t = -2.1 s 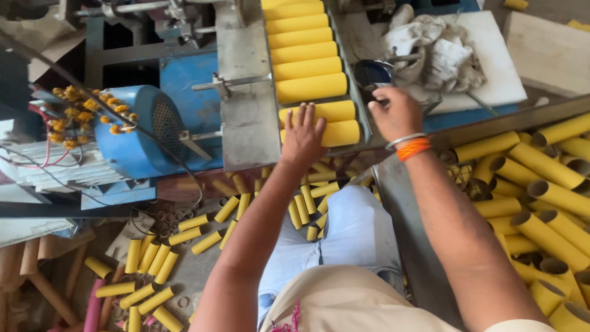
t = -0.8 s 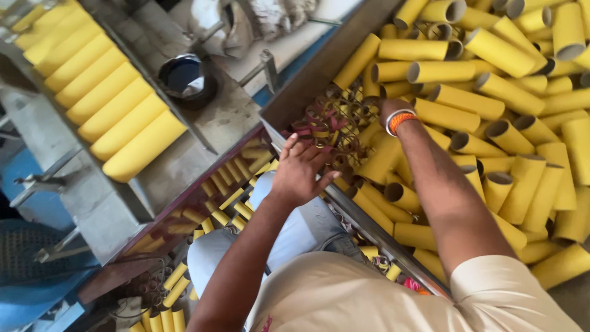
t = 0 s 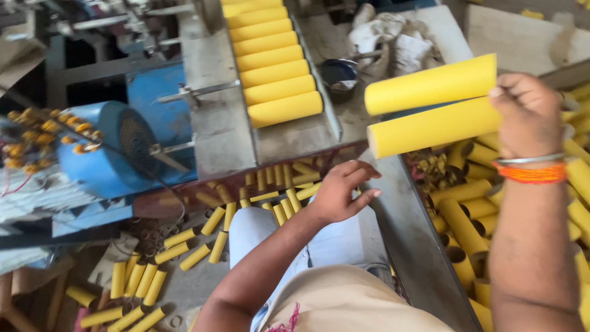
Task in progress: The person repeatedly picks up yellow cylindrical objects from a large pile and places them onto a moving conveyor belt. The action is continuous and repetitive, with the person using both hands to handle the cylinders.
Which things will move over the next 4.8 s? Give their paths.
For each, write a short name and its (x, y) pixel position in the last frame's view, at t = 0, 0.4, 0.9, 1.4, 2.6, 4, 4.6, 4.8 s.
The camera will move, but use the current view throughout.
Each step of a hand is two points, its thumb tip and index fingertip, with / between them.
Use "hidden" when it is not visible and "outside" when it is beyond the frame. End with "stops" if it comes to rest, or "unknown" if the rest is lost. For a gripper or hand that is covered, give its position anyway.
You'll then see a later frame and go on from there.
pair of yellow cardboard tubes: (433, 105) (331, 113) (297, 123) (294, 97) (294, 97) (294, 97) hidden hidden
pair of yellow cardboard tubes: hidden hidden hidden hidden (484, 157) (289, 122) (281, 99) (281, 99)
left hand: (376, 195)/(376, 178) (325, 178)/(311, 155) (299, 151)/(289, 121) (388, 189)/(392, 162) (408, 208)/(407, 169) (300, 154)/(288, 118) (415, 228)/(427, 202) (414, 226)/(426, 200)
right hand: (493, 89)/(494, 83) (369, 91)/(368, 86) (373, 101)/(376, 95) (471, 203)/(473, 196) (543, 170)/(537, 159) (442, 149)/(445, 140) (409, 236)/(401, 227) (407, 240)/(395, 235)

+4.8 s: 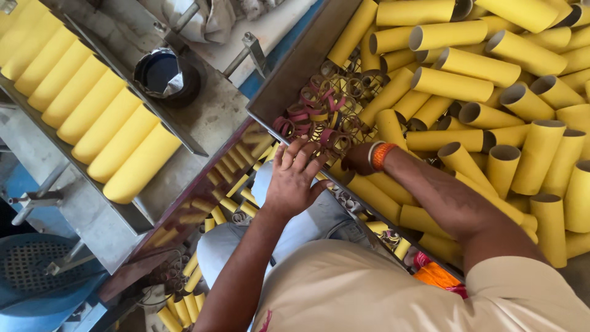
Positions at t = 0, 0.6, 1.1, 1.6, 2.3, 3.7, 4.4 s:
pair of yellow cardboard tubes: hidden hidden (332, 101) (153, 151) (143, 166) (98, 147) (98, 147)
yellow cardboard tube: hidden hidden hidden hidden hidden (365, 86) (188, 89)
yellow cardboard tube: hidden hidden hidden hidden hidden (382, 105) (182, 157)
left hand: (332, 185)/(328, 154) (330, 182)/(331, 154) (314, 186)/(303, 157) (196, 196)/(151, 190) (235, 166)/(207, 146) (327, 176)/(316, 142) (173, 182)/(145, 159)
right hand: (358, 171)/(347, 170) (381, 183)/(370, 172) (394, 65)/(385, 51) (167, 110)/(152, 98) (351, 97)/(352, 88) (398, 67)/(388, 67) (231, 61)/(225, 56)

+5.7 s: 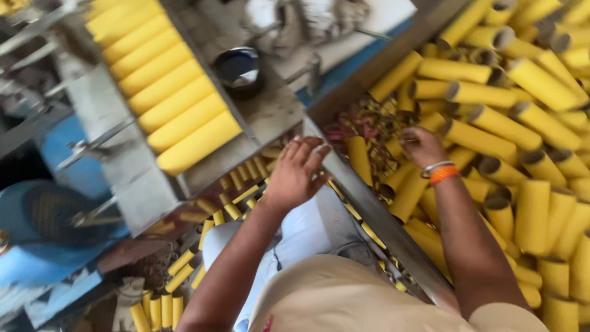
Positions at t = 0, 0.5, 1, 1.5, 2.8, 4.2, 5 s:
pair of yellow cardboard tubes: hidden hidden hidden (396, 121) (191, 130) (141, 116) (141, 116)
pair of yellow cardboard tubes: hidden hidden hidden hidden hidden (402, 134) (383, 55)
left hand: (331, 177)/(328, 146) (354, 191)/(356, 162) (355, 191)/(360, 164) (361, 186)/(355, 153) (267, 143)/(248, 118) (358, 187)/(351, 158) (321, 173)/(302, 141)
right hand: (403, 142)/(403, 133) (346, 147)/(346, 128) (424, 117)/(432, 104) (443, 97)/(446, 98) (381, 122)/(382, 110) (416, 142)/(438, 121) (431, 51)/(432, 38)

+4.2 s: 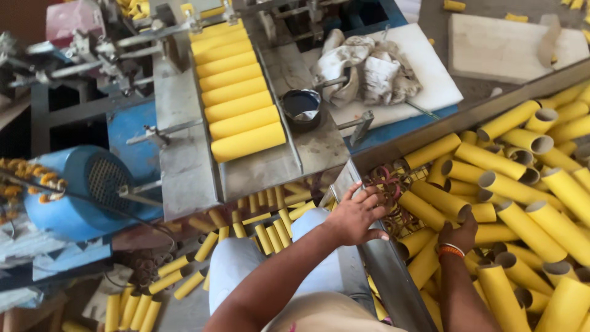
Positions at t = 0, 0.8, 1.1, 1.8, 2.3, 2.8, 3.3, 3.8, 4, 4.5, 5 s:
pair of yellow cardboard tubes: (433, 205) (437, 128) (294, 135) (259, 153) (245, 123) (245, 123) (245, 123) (245, 123) (245, 123) hidden hidden
pair of yellow cardboard tubes: hidden hidden hidden hidden (449, 249) (425, 257) (455, 221) (261, 154) (257, 150) (250, 154) (244, 128)
left hand: (387, 238)/(386, 209) (362, 212)/(354, 179) (297, 178)/(285, 143) (247, 185)/(235, 150) (402, 233)/(406, 210) (408, 230)/(403, 219) (401, 238)/(406, 216) (284, 180)/(270, 150) (261, 179)/(246, 150) (313, 199)/(306, 166) (422, 252)/(417, 237)
right hand: (446, 216)/(472, 202) (485, 135)/(488, 126) (324, 119)/(327, 103) (389, 156)/(394, 146) (449, 237)/(454, 235) (425, 243)/(432, 237) (482, 212)/(484, 199) (294, 132)/(294, 120) (279, 134)/(282, 127) (450, 217)/(455, 212) (435, 291)/(432, 275)

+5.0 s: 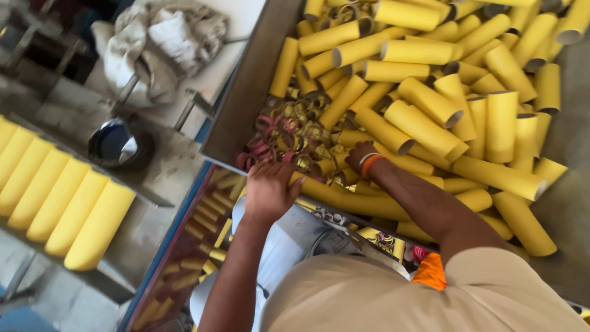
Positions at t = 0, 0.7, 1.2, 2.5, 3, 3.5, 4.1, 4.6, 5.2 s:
yellow cardboard tube: hidden (313, 157) (125, 198) (58, 223) (58, 223) (58, 223) hidden hidden hidden
pair of yellow cardboard tubes: hidden hidden hidden hidden (301, 141) (111, 220) (96, 243) (48, 238) (48, 238)
left hand: (305, 180)/(293, 171) (287, 199)/(270, 171) (132, 237)/(63, 239) (285, 182)/(279, 174) (268, 214)/(249, 183) (129, 252)/(65, 251) (151, 239)/(102, 227) (291, 190)/(273, 167) (291, 191)/(280, 182)
right hand: (361, 174)/(352, 164) (312, 139)/(298, 133) (115, 225)/(102, 217) (322, 174)/(328, 167) (316, 120)/(311, 110) (124, 189)/(96, 191) (284, 136)/(279, 130) (344, 140)/(345, 118) (328, 139)/(321, 130)

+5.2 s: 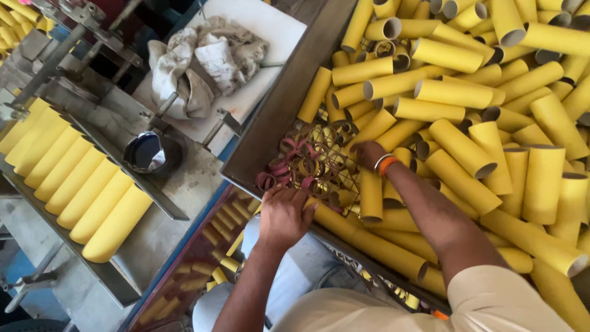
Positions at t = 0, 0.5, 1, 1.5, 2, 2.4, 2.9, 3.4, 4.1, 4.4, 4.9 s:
pair of yellow cardboard tubes: hidden (352, 156) (205, 166) (125, 232) (83, 227) stops
pair of yellow cardboard tubes: hidden hidden hidden hidden hidden hidden hidden (339, 159) (126, 221) (121, 219) (109, 221)
left hand: (316, 203)/(306, 193) (315, 203)/(308, 190) (239, 216)/(192, 190) (155, 245)/(112, 230) (243, 222)/(220, 200) (298, 214)/(292, 198) (301, 213)/(295, 207) (293, 234)/(288, 216) outside outside outside
right hand: (358, 160)/(352, 150) (368, 132)/(368, 121) (249, 116)/(246, 104) (129, 197)/(124, 186) (362, 119)/(361, 119) (329, 195)/(322, 190) (317, 189)/(315, 183) (334, 135)/(333, 135) (132, 185)/(116, 173) (125, 184)/(115, 175) (113, 194)/(107, 183)

